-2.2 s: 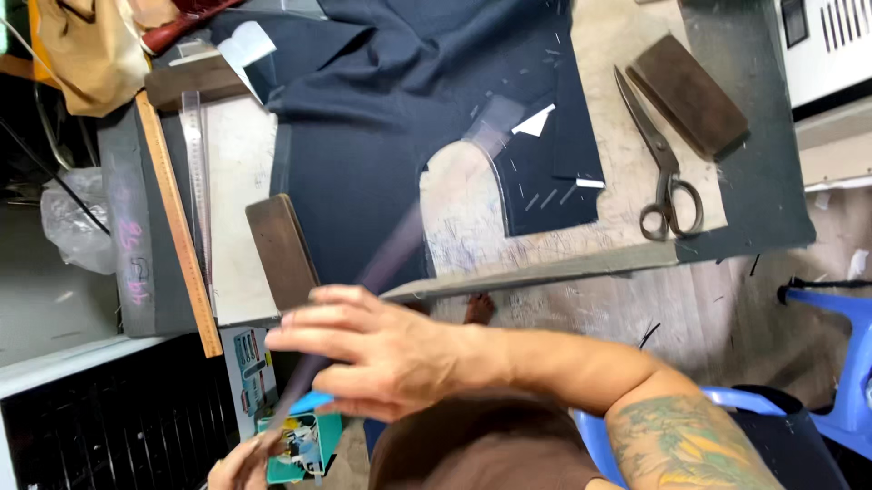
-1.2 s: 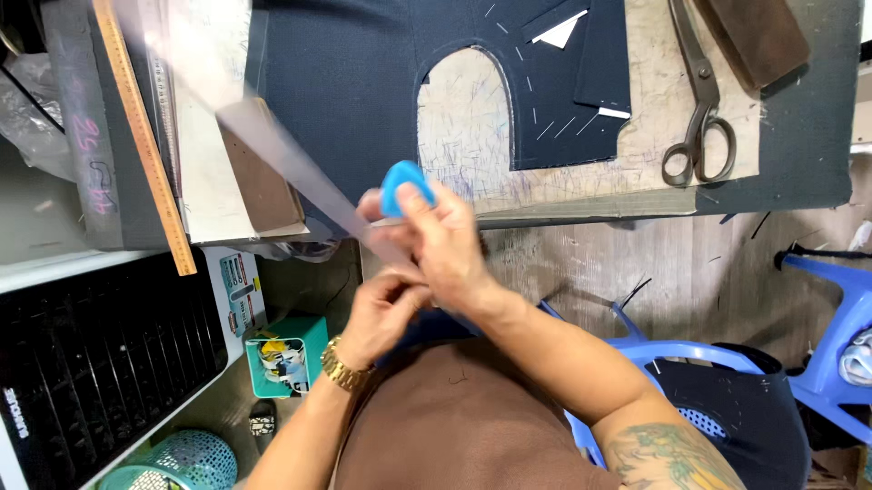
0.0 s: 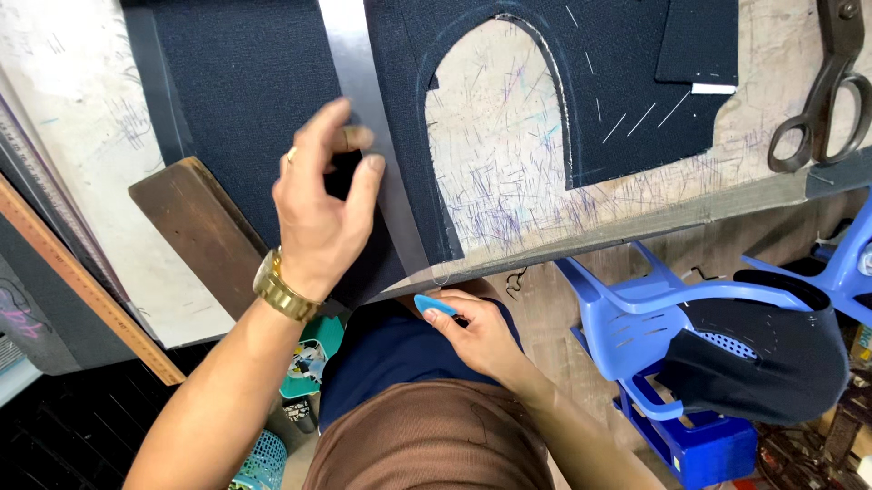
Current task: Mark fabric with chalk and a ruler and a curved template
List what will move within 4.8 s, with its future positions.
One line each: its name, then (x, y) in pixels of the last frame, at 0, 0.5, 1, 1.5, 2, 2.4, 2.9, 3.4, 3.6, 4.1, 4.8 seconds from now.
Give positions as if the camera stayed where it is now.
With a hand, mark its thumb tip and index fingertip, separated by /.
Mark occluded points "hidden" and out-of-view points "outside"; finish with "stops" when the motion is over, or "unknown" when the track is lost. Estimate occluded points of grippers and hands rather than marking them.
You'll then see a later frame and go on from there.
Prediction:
long translucent ruler: (365, 102) (400, 95) (402, 105) stops
left hand: (375, 160)/(359, 110) (399, 146)/(397, 119) (416, 175)/(409, 124) (419, 173)/(410, 123) (417, 172)/(409, 123) (417, 173)/(408, 127) (417, 173)/(408, 128) (418, 173)/(409, 127) (418, 174)/(408, 126) (421, 172)/(408, 119) unknown
right hand: (425, 313)/(419, 308) (434, 322)/(424, 324) (440, 323)/(435, 334) (441, 320)/(436, 329) (442, 319)/(436, 331) (442, 319)/(436, 331) (444, 320)/(438, 333) (443, 319)/(439, 332) (441, 318)/(436, 331) (436, 314)/(432, 328) (437, 311)/(433, 322)

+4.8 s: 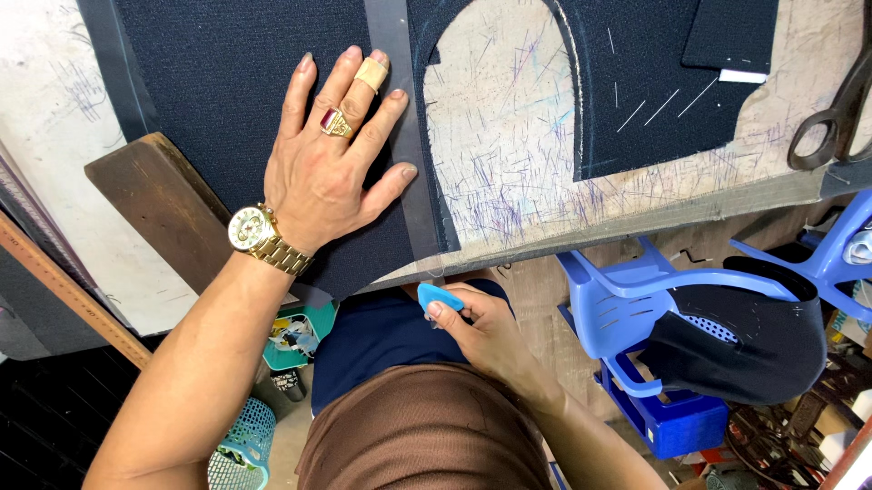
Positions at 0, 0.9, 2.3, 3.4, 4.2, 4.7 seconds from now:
long translucent ruler: (396, 82) (398, 84) (395, 82) (389, 92) (378, 99) (381, 99)
blue tailor's chalk: (439, 298) (439, 296) (440, 294) (488, 241) (420, 101) (448, 288)
right hand: (430, 307)/(426, 318) (433, 307)/(429, 318) (433, 303)/(427, 305) (476, 249)/(478, 254) (422, 116)/(423, 100) (450, 298)/(449, 284)

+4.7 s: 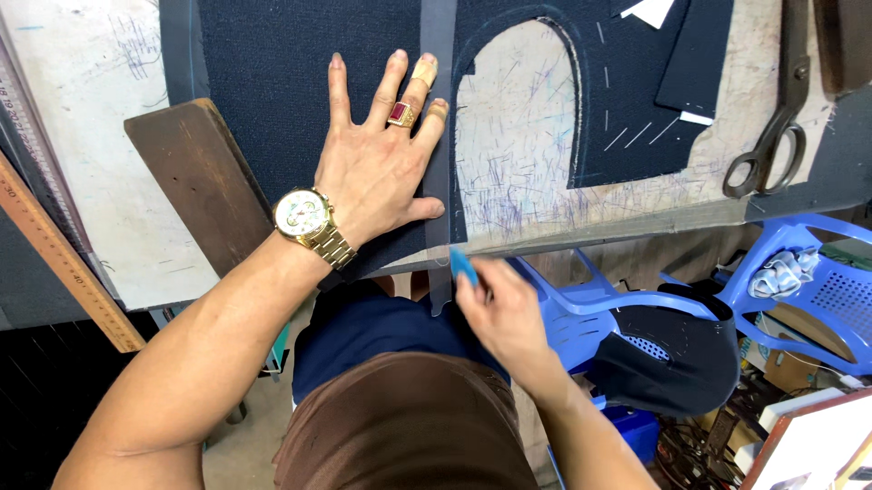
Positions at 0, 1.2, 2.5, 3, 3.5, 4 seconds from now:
long translucent ruler: (436, 88) outside outside outside hidden hidden
blue tailor's chalk: (463, 267) (407, 297) (401, 288) (450, 261) (474, 267) (493, 271)
short clear numbered ruler: (27, 136) (27, 136) (51, 87) (104, 103) stops
left hand: (441, 213)/(441, 102) (3, 372)/outside (41, 131)/(28, 139) outside outside outside
right hand: (465, 276)/(464, 264) (410, 304)/(411, 311) (391, 297)/(393, 289) (449, 266)/(440, 253) unknown

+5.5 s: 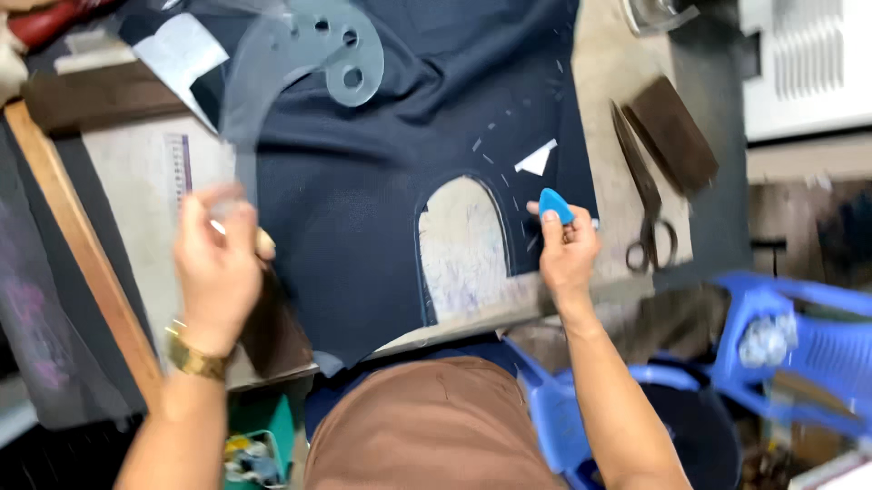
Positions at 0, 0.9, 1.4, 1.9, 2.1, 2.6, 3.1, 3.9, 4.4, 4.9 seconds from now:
blue tailor's chalk: (555, 207) (408, 280) (429, 290) stops
clear French curve template: (279, 61) (393, 197) (413, 208) stops
left hand: (247, 209)/(249, 211) (403, 272)/(411, 268) (428, 289)/(424, 292) (430, 294)/(429, 298) stops
right hand: (548, 214)/(549, 210) (422, 260)/(420, 255) (421, 231)/(422, 212) (417, 240)/(427, 220) (419, 236)/(429, 221) stops

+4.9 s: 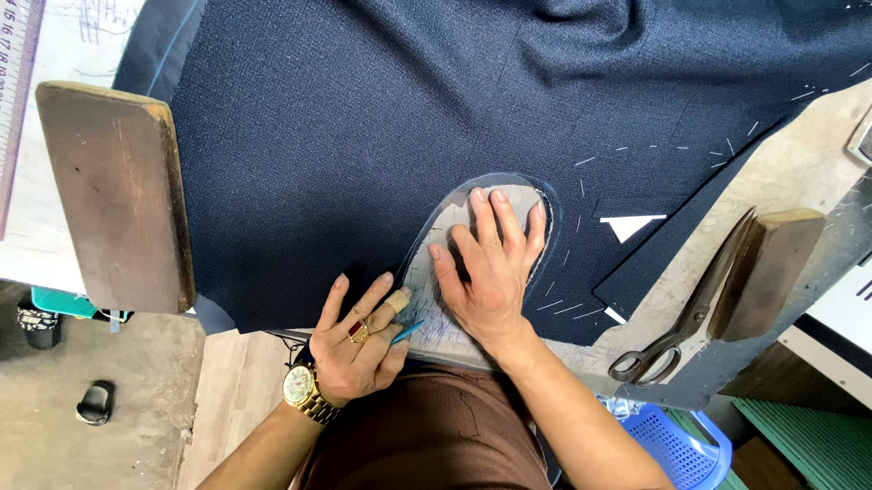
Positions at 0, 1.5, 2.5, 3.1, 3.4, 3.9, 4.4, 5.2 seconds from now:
blue tailor's chalk: (407, 332) (504, 181) (426, 250) (439, 353) (459, 379) (468, 467) (459, 401) (517, 390)
clear French curve template: (456, 225) (475, 232) (466, 227) (469, 244) (496, 258) (490, 324) (546, 261) (547, 254)
left hand: (404, 344)/(397, 337) (482, 193)/(512, 161) (416, 263)/(430, 227) (380, 366)/(372, 352) (400, 386)/(404, 367) (408, 382)/(425, 372) (540, 292)/(527, 311) (538, 296)/(568, 259)
right hand: (436, 245)/(452, 234) (444, 245)/(456, 230) (441, 246)/(452, 230) (446, 363)/(435, 353) (463, 390)/(446, 377) (479, 469)/(461, 457) (465, 413)/(447, 401) (508, 399)/(495, 393)

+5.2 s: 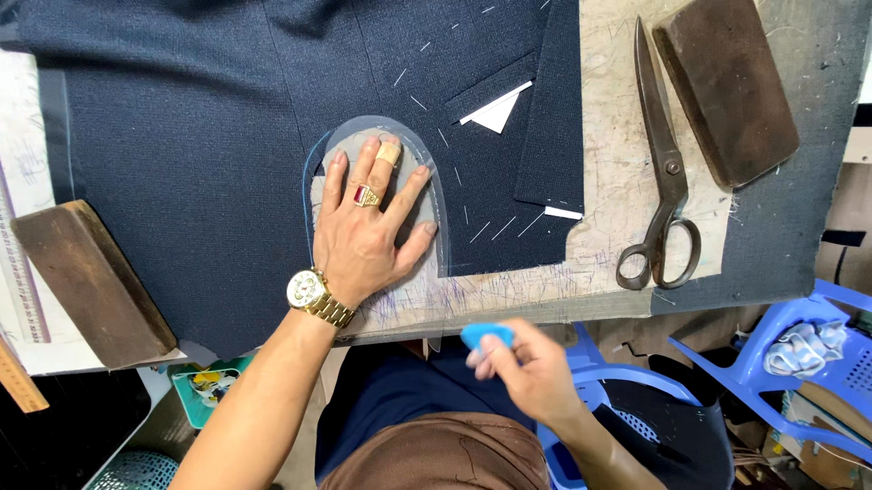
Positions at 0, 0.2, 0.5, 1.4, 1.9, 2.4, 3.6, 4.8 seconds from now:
blue tailor's chalk: (486, 335) (488, 320) (456, 320) stops
right hand: (475, 346)/(466, 347) (480, 314)/(475, 301) (452, 320)/(448, 309) stops

